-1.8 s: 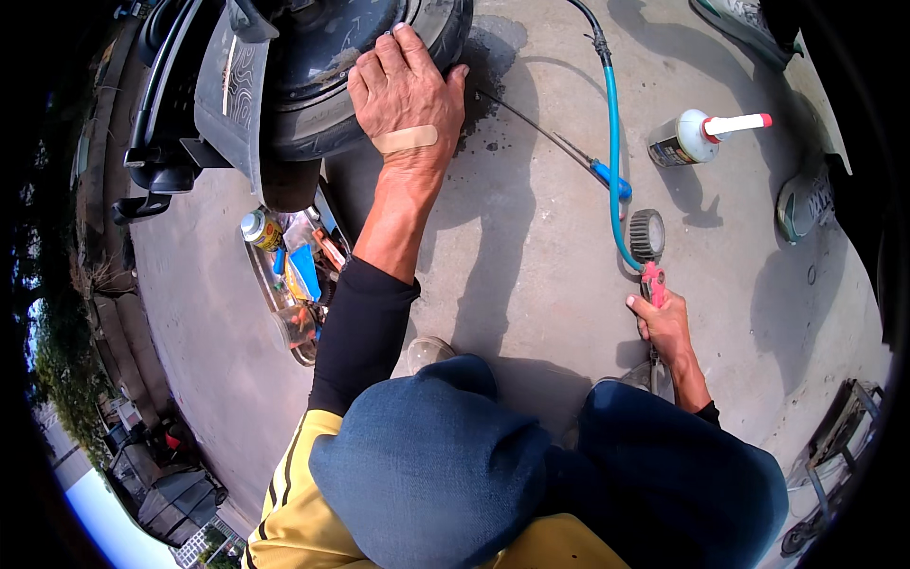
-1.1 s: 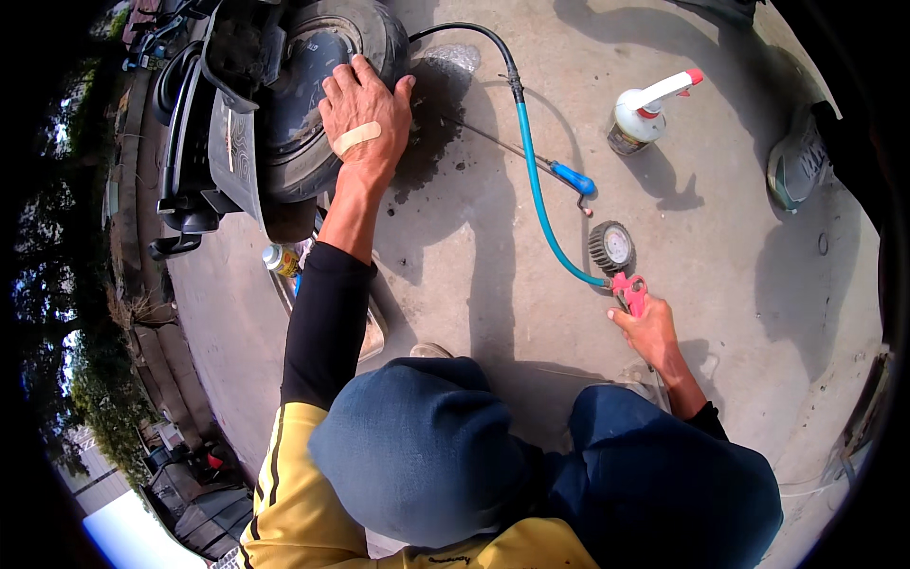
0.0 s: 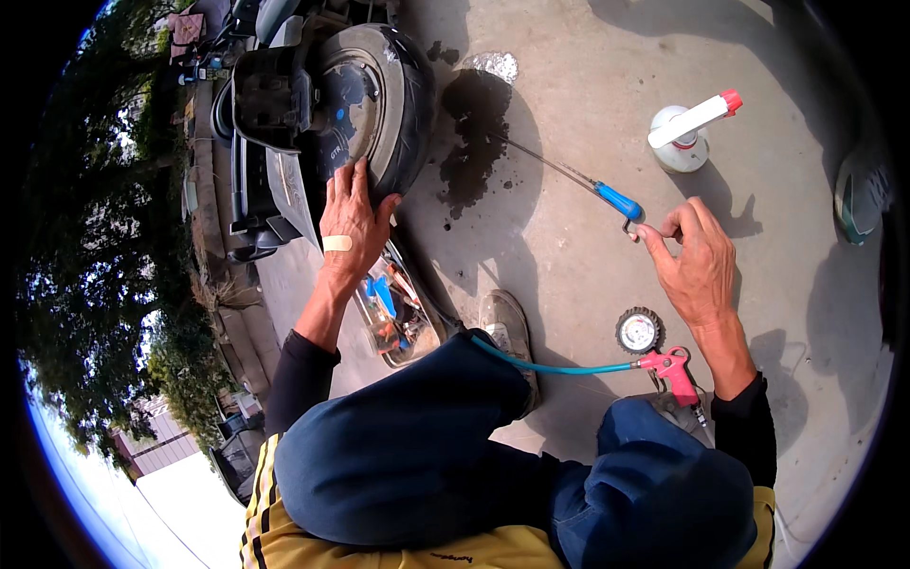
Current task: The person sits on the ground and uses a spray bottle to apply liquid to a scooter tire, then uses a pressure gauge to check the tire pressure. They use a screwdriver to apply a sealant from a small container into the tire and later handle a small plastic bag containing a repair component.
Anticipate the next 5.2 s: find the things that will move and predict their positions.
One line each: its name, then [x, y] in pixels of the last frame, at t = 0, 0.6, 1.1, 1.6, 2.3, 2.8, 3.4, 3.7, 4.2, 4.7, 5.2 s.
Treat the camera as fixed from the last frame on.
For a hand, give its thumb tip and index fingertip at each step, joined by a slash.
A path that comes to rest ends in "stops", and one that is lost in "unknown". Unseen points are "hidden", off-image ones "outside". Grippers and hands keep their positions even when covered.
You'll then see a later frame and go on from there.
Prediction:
pink tire inflator with gauge and teal hose: [651, 361] [651, 361] [642, 339] [619, 318] stops
white spray bottle with red nozzle: [681, 137] [681, 137] [681, 137] [681, 137] [587, 155] [490, 198] [490, 199] [540, 133] [647, 219] stops
blue-handled screwdriver tool: [610, 195] [610, 195] [610, 195] [610, 195] [610, 195] [610, 195] [610, 195] [610, 195] [610, 195] [511, 207] [437, 158]
left hand: [390, 197]/[360, 158] [395, 206]/[354, 165] [392, 198]/[357, 162] [365, 224]/[344, 181] [383, 220]/[341, 179] [426, 172]/[375, 131] [429, 161]/[374, 134] stops
right hand: [644, 234]/[672, 227] [618, 219]/[612, 191] [635, 348]/[645, 285] [630, 277]/[653, 243] [572, 170]/[567, 100] [468, 212]/[480, 189] [464, 217]/[472, 186] [500, 144]/[514, 86] [615, 210]/[638, 168] [514, 223]/[509, 195] [462, 195]/[447, 162]

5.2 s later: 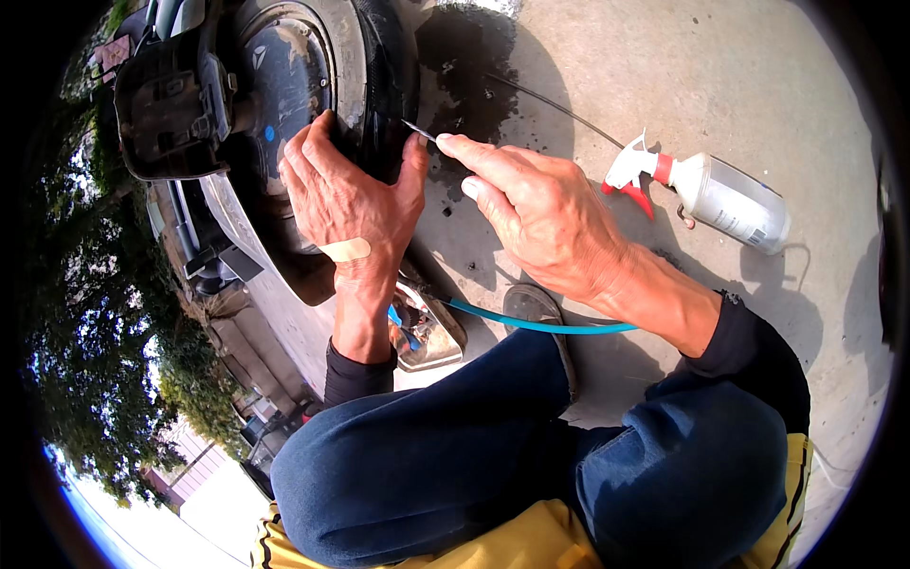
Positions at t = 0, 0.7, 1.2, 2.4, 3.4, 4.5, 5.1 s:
pink tire inflator with gauge and teal hose: [619, 327] [619, 327] [619, 327] [739, 299] [778, 377] [728, 392] [813, 345]
blue-handled screwdriver tool: [438, 141] [434, 133] [452, 141] outside stops
left hand: [416, 137]/[326, 118] [413, 141]/[328, 120] [413, 150]/[332, 121] [401, 266]/[382, 250] [377, 192]/[379, 168] [421, 221]/[436, 206] [394, 149]/[455, 101]
right hand: [479, 188]/[451, 141] [472, 169]/[444, 123] [445, 153]/[423, 116] [697, 314]/[710, 317] [631, 306]/[650, 248] [509, 221]/[543, 216] unknown

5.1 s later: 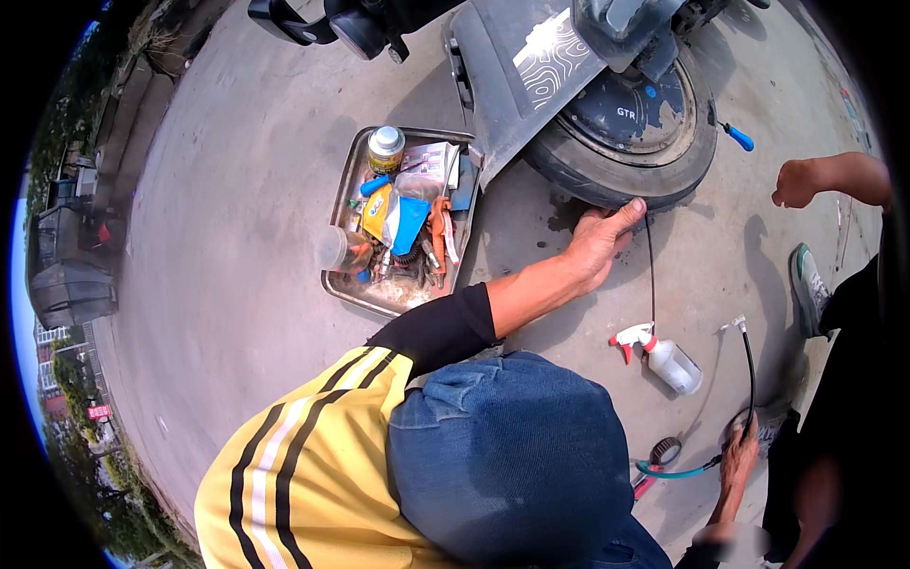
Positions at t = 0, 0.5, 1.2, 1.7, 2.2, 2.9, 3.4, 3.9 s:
pink tire inflator with gauge and teal hose: [654, 469] [645, 468] [674, 464] stops
blue-handled screwdriver tool: [737, 135] [737, 135] [737, 135] [611, 246] [607, 234] [603, 251] [612, 214] [603, 245]
scooter wheel with black tire: [628, 114] [629, 105] [619, 101] [610, 106] [617, 105] stops
left hand: [640, 200]/[634, 199] [559, 182]/[578, 188] [546, 167]/[567, 173] [551, 218]/[552, 208] [595, 198]/[626, 162] [592, 193]/[619, 157] [595, 193]/[620, 156] [585, 195]/[604, 152]
right hand: [736, 426]/[749, 409] [707, 441]/[730, 444] [682, 382]/[695, 363] [626, 279]/[645, 252] [633, 233]/[613, 218] [610, 254]/[604, 239] [608, 223]/[613, 214] [582, 245]/[610, 229]

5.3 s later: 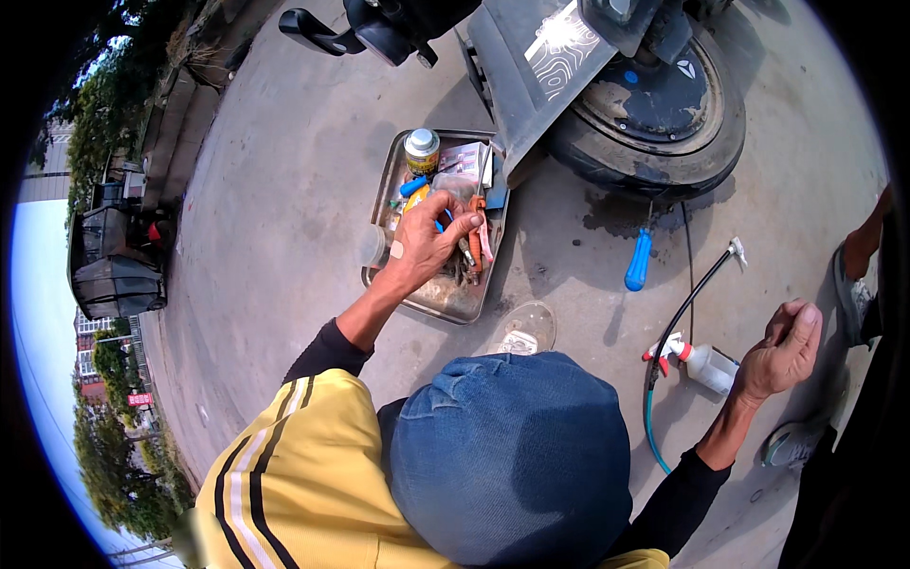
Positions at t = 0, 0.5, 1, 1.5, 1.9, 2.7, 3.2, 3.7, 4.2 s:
small yellow sealant can: [422, 152] [425, 151] [576, 322] [622, 399] [735, 344] [744, 316] stops
white sealant can cap: [421, 139] [421, 145] [575, 315] hidden hidden [750, 308] [743, 305] [742, 306] [753, 318]
left hand: [476, 218]/[463, 219] [426, 161]/[420, 125] [581, 344]/[595, 299] [625, 398]/[629, 366] [753, 320]/[724, 311] [735, 326]/[765, 315] [725, 312]/[749, 301] [737, 325]/[748, 290] [621, 185]/[661, 140]
right hand: [808, 307]/[788, 302] [594, 353]/[598, 335] [550, 339]/[582, 300] [590, 405]/[609, 368] [707, 324]/[745, 307] [715, 315]/[753, 294] [714, 313]/[749, 288] [714, 316]/[747, 291] [662, 285]/[688, 254]

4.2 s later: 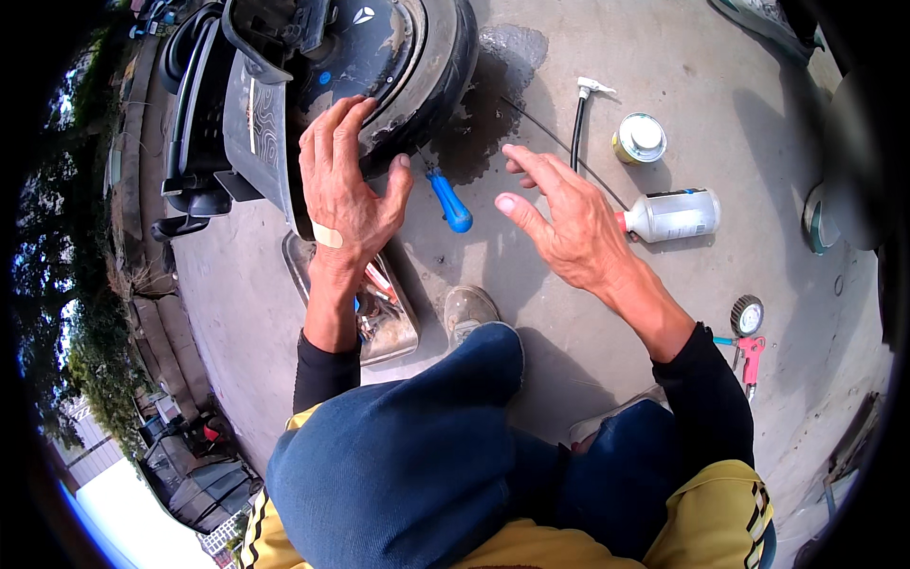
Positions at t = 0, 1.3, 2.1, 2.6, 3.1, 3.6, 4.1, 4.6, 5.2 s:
blue-handled screwdriver tool: [448, 198] [471, 154] [495, 194] [479, 197] [470, 204] [464, 157] [458, 153] [475, 173] [458, 166]
left hand: [392, 161]/[371, 102] [428, 133]/[406, 90] [419, 130]/[396, 91] [419, 130]/[398, 91] unknown
right hand: [507, 200]/[517, 149] [455, 158]/[459, 129] [479, 183]/[478, 158] [458, 190]/[463, 160] [449, 194]/[456, 164] [471, 182]/[468, 146] [458, 156]/[458, 124] [478, 158]/[461, 141] [464, 178]/[459, 142]

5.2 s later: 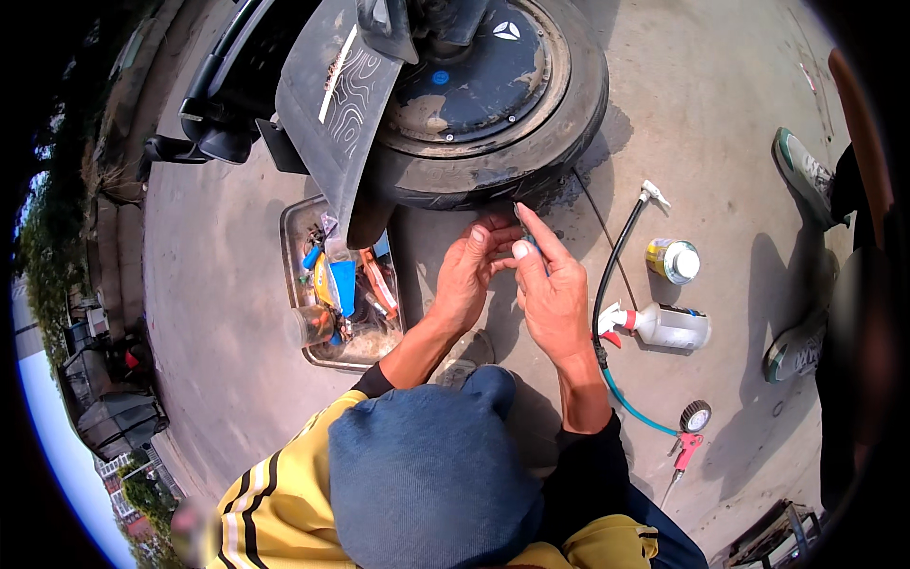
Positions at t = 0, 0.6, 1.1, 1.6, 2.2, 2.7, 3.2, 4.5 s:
blue-handled screwdriver tool: [530, 242] [521, 238] [528, 249] [515, 257] [534, 309] [724, 346] [719, 337] [711, 307]
left hand: [474, 225]/[510, 221] [458, 215]/[471, 206] [414, 173]/[442, 166] [430, 188]/[472, 187] [500, 241]/[513, 245] [641, 290]/[675, 239] [687, 270]/[707, 246] [680, 267]/[705, 239]
right hand: [520, 245]/[523, 205] [520, 251]/[524, 207] [515, 245]/[522, 205] [517, 245]/[501, 217] [527, 301]/[540, 264] [720, 347]/[733, 326] [716, 333]/[723, 328] [709, 309]/[714, 305]

